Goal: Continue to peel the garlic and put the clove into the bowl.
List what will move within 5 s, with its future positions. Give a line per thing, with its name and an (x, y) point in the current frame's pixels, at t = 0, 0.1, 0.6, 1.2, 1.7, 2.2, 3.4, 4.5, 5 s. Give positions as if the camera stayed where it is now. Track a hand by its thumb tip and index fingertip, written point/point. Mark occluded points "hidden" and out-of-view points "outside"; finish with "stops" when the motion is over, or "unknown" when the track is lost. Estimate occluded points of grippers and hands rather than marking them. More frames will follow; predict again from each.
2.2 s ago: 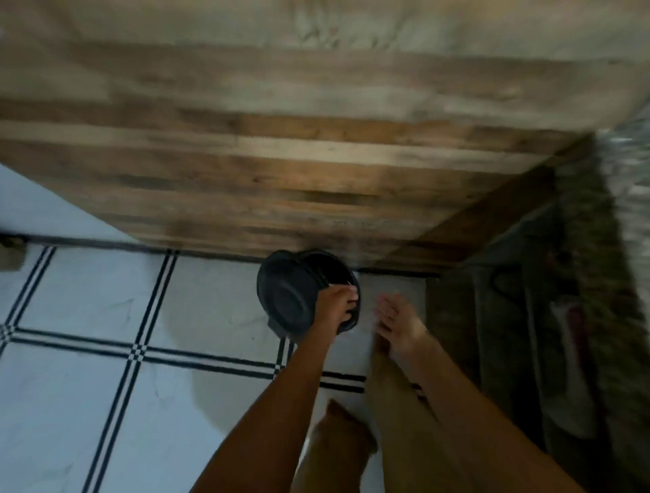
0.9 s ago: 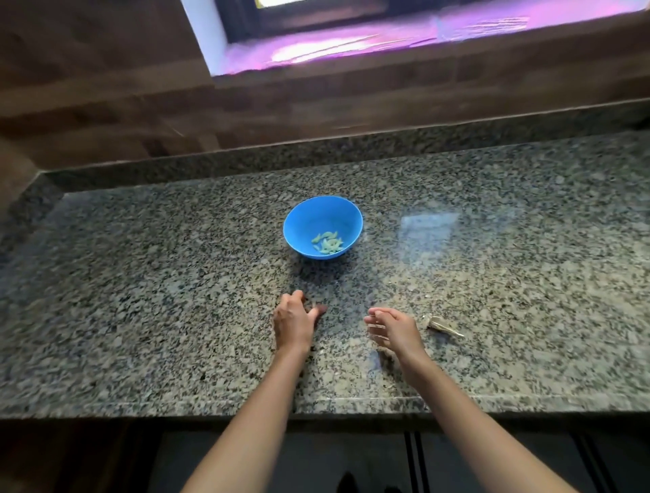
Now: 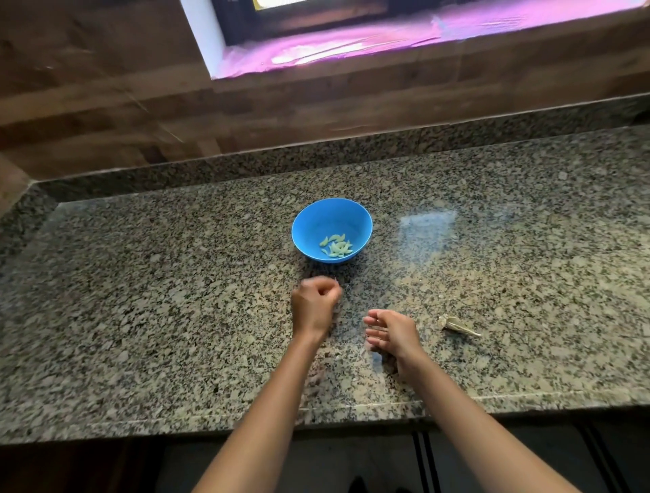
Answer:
partial garlic bulb with stem: (459, 326) (459, 326) (459, 326) (452, 320) (440, 312) (429, 325) (430, 296) stops
small garlic clove: (329, 292) (331, 240) hidden hidden hidden hidden hidden hidden hidden
left hand: (336, 288)/(337, 283) (331, 244)/(327, 238) (429, 314)/(426, 300) (454, 307)/(448, 302) (441, 309)/(445, 309) (424, 319)/(424, 314) (385, 327)/(383, 327) (393, 324)/(394, 334) (385, 319)/(383, 323)
right hand: (376, 316)/(365, 316) (379, 307)/(367, 308) (492, 313)/(482, 307) (454, 320)/(448, 309) (438, 302)/(429, 309) (422, 313)/(417, 316) (410, 317)/(405, 312) (400, 320)/(395, 322) (397, 323)/(394, 329)

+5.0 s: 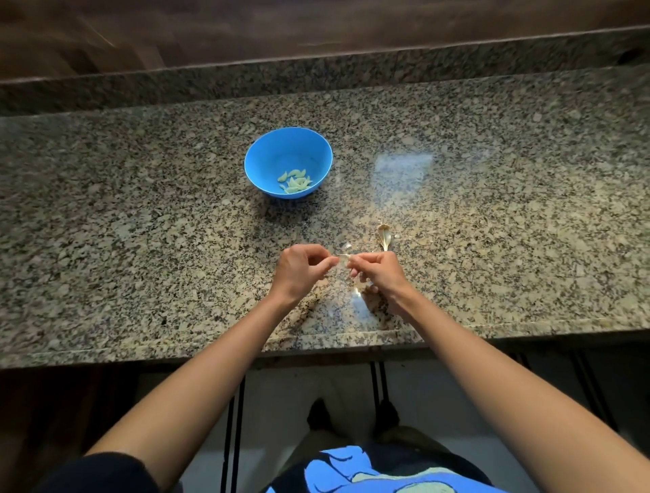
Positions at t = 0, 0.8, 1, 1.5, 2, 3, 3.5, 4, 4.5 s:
small garlic clove: (343, 258) (350, 259) (350, 264) (348, 272) (344, 266) (347, 270) (349, 270) (342, 270) (343, 270)
left hand: (337, 256)/(335, 260) (347, 258)/(341, 267) (333, 268)/(337, 262) (344, 272)/(338, 252) (337, 269)/(326, 257) (345, 272)/(329, 250) (347, 273)/(334, 254) (337, 273)/(321, 257) (340, 272)/(324, 258)
right hand: (349, 260)/(345, 267) (350, 259)/(348, 268) (351, 266)/(349, 273) (353, 271)/(357, 283) (351, 273)/(343, 273) (351, 274)/(349, 271) (355, 273)/(350, 269) (349, 268)/(349, 269) (350, 271)/(348, 260)

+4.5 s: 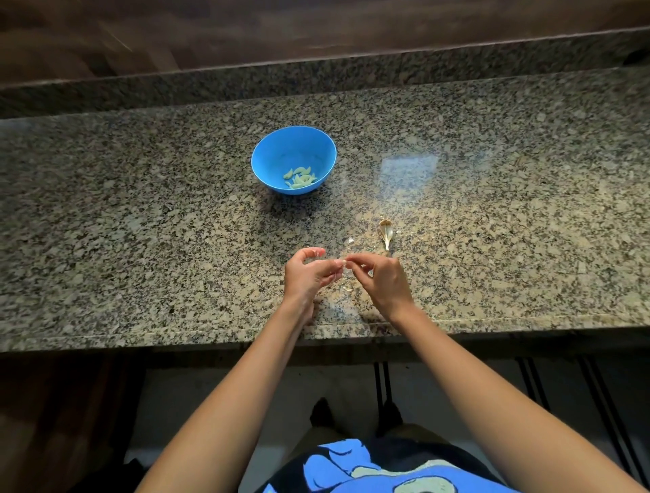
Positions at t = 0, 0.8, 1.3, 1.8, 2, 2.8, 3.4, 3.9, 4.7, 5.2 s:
partial garlic bulb with stem: (387, 232) (387, 232) (387, 232) (387, 232) (387, 232) (387, 232) (391, 230) (388, 209) stops
small garlic clove: (344, 263) (286, 254) (284, 256) (281, 259) stops
bits of garlic skin: hidden (355, 263) (365, 257) (390, 264) (386, 270) (377, 280) (413, 277) (434, 274) (441, 286) (383, 291)
left hand: (342, 265)/(326, 252) (282, 251)/(265, 235) (310, 257)/(313, 243) (379, 286)/(386, 271) (347, 279)/(351, 280) (339, 256)/(352, 247) (392, 227)/(389, 222) (404, 245)/(411, 236) (393, 304)/(405, 272) (306, 314)/(341, 313)
right hand: (351, 264)/(349, 253) (353, 263)/(356, 260) (368, 257)/(366, 250) (396, 255)/(388, 254) (385, 260)/(378, 261) (362, 266)/(361, 267) (411, 267)/(408, 266) (434, 264)/(430, 262) (440, 276)/(434, 273) (382, 282)/(376, 281)

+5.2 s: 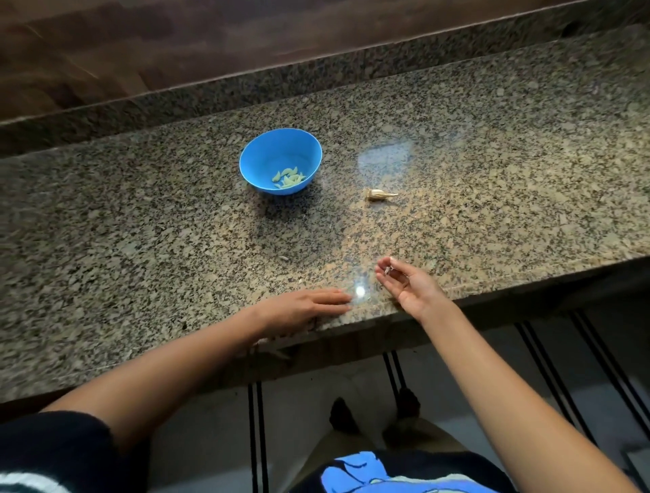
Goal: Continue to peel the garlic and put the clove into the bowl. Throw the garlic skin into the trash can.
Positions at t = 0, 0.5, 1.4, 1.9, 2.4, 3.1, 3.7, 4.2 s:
bits of garlic skin: (390, 269) (355, 286) (383, 278) (395, 284) (412, 343) (330, 302) outside outside
left hand: (319, 306)/(353, 298) (319, 290)/(322, 288) (323, 298)/(326, 285) (333, 300)/(344, 297) (345, 294)/(386, 296) (286, 289)/(289, 285) outside outside
right hand: (388, 262)/(382, 261) (353, 275)/(348, 277) (378, 264)/(364, 266) (394, 267)/(381, 269) (416, 324)/(406, 323) (327, 287)/(318, 288) outside outside

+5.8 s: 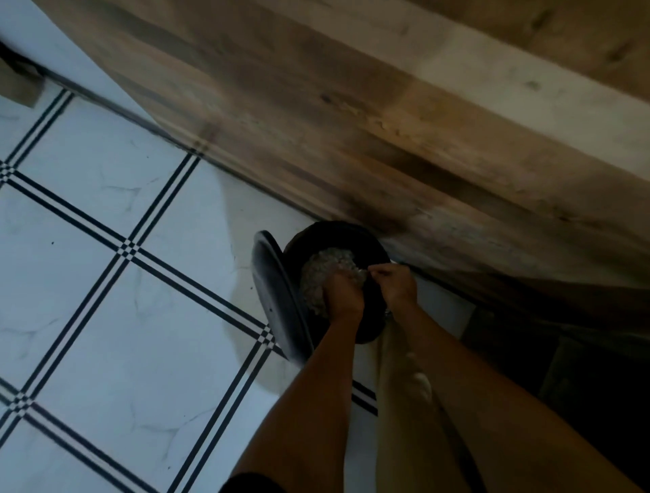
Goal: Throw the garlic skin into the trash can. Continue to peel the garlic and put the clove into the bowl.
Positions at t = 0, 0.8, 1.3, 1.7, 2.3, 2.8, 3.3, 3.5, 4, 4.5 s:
left hand: (351, 279)/(345, 275) (468, 426)/(485, 420) unknown
right hand: (372, 274)/(368, 270) outside unknown

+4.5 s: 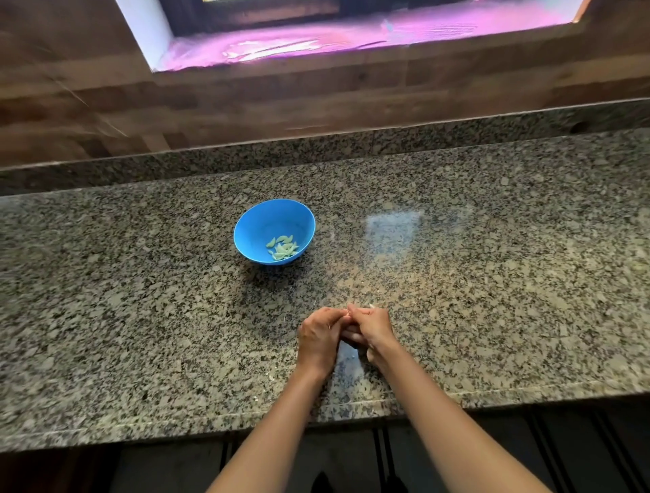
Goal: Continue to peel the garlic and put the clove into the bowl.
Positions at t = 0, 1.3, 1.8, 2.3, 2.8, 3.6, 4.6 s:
partial garlic bulb with stem: (348, 315) (361, 319) (376, 304) stops
small garlic clove: hidden (321, 315) (318, 324) (317, 330) (322, 324) (326, 324) (321, 311)
left hand: (344, 315)/(344, 309) (318, 309)/(319, 307) (318, 317)/(314, 315) (321, 327)/(319, 323) (316, 318)/(318, 322) (317, 318)/(322, 312) (315, 313)/(316, 323)
right hand: (345, 306)/(338, 320) (360, 299)/(361, 320) (328, 322)/(325, 326) (342, 318)/(338, 322) (330, 325)/(324, 319) (321, 328)/(318, 334) (324, 315)/(323, 327)

